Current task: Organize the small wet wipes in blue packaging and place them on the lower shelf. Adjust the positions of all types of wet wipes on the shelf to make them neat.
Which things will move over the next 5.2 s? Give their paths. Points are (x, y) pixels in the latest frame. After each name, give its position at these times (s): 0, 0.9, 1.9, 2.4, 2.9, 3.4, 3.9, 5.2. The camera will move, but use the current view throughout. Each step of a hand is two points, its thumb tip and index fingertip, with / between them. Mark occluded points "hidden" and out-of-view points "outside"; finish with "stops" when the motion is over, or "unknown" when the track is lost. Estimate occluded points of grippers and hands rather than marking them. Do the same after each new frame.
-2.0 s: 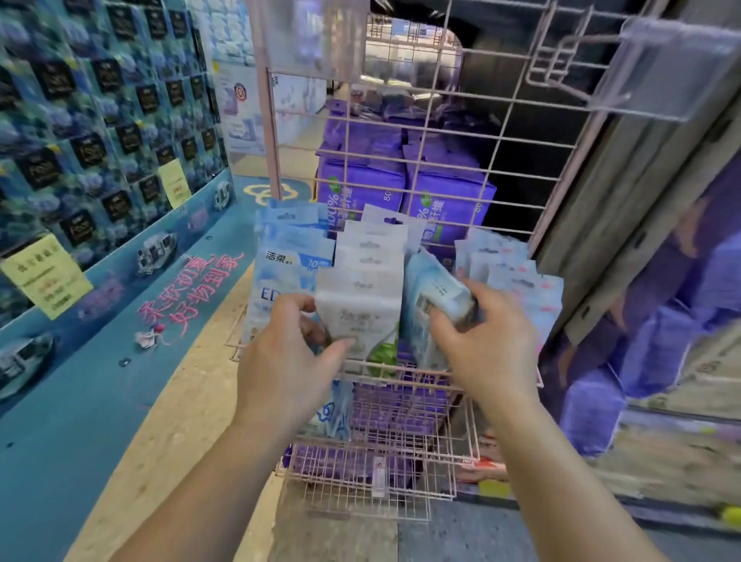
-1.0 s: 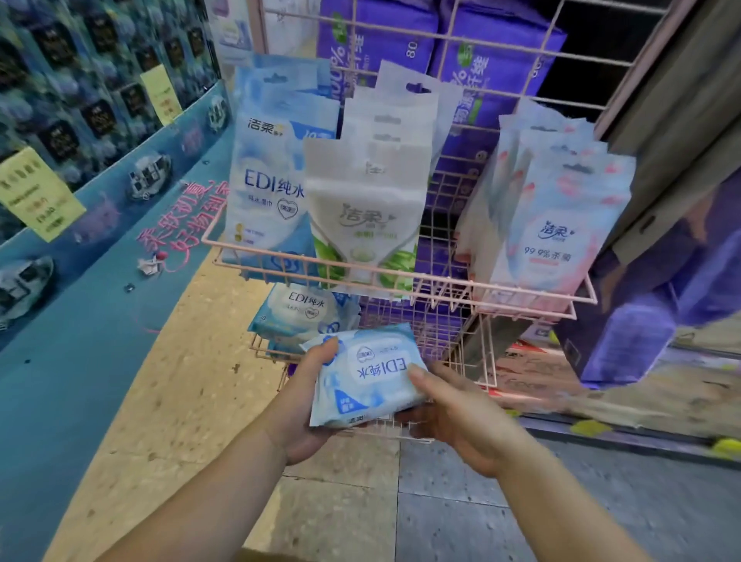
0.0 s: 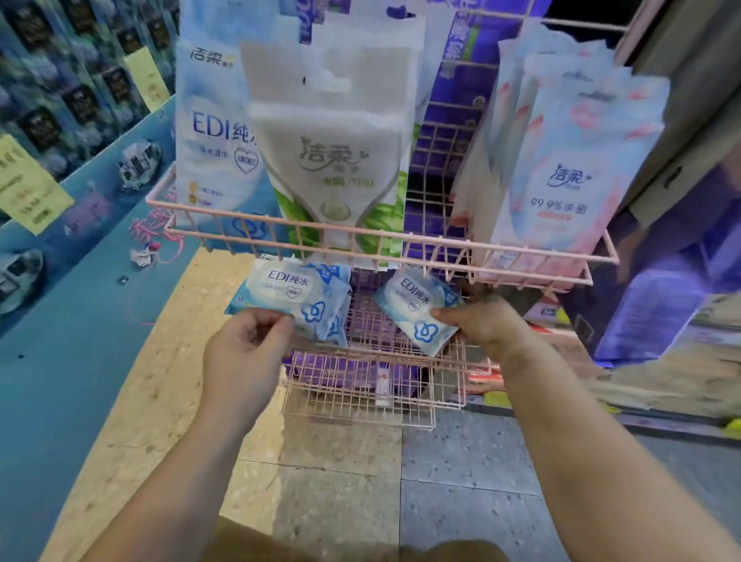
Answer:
small blue EDI wet wipe packs: (418, 308) (415, 282) (402, 317) (406, 316) (402, 316) (391, 329) stops
small blue EDI wet wipe packs: (292, 297) (295, 296) (312, 307) (315, 306) (321, 308) (314, 314) stops
white and green wet wipe pouches: (336, 151) (336, 151) (336, 151) (336, 151) (336, 151) (336, 151) (356, 126) (399, 70)
left hand: (287, 317)/(291, 321) (289, 318)/(248, 274) (328, 318)/(301, 292) (329, 310)/(273, 264) (326, 319)/(285, 257) (313, 304)/(297, 285) (347, 162)/(353, 105) (424, 138)/(412, 32)
right hand: (429, 317)/(439, 312) (431, 301)/(454, 270) (430, 341)/(433, 328) (429, 296)/(450, 290) (413, 302)/(425, 294) (376, 294)/(376, 268) (359, 124)/(454, 85) (373, 90)/(426, 39)

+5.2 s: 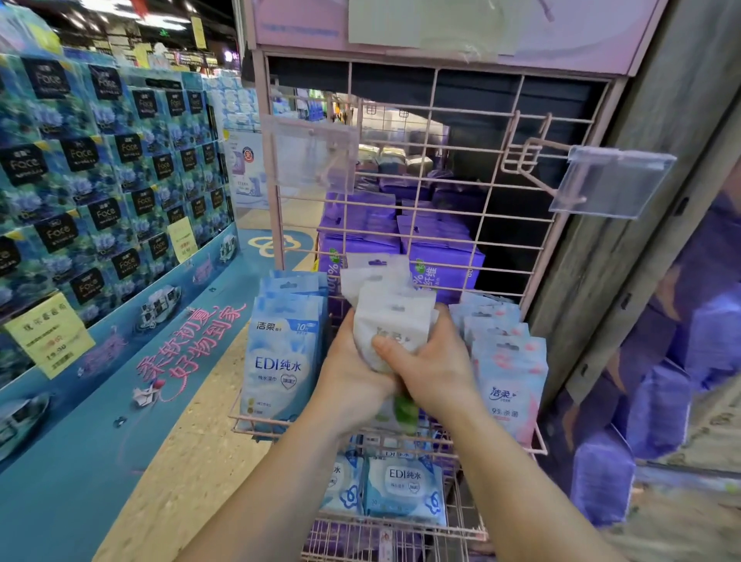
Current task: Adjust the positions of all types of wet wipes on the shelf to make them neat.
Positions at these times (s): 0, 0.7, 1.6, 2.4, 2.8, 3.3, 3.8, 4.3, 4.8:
white and green wet wipe pouches: (391, 330) (398, 344) (395, 362) stops
tall blue EDI wet wipe pouches: (281, 359) (281, 359) (287, 344) (298, 343) (299, 342) (294, 366) stops
left hand: (408, 377)/(397, 318) (393, 408)/(404, 348) (285, 393)/(291, 356) (305, 379)/(296, 320) (295, 388)/(293, 309) (282, 370)/(226, 320) (518, 401)/(462, 336) (485, 309)/(466, 319) (481, 311)/(465, 310)
right hand: (377, 344)/(406, 314) (393, 368)/(401, 322) (293, 374)/(312, 325) (301, 380)/(332, 308) (288, 371)/(318, 303) (307, 407)/(338, 342) (524, 390)/(555, 354) (498, 335)/(494, 323) (548, 323)/(491, 330)

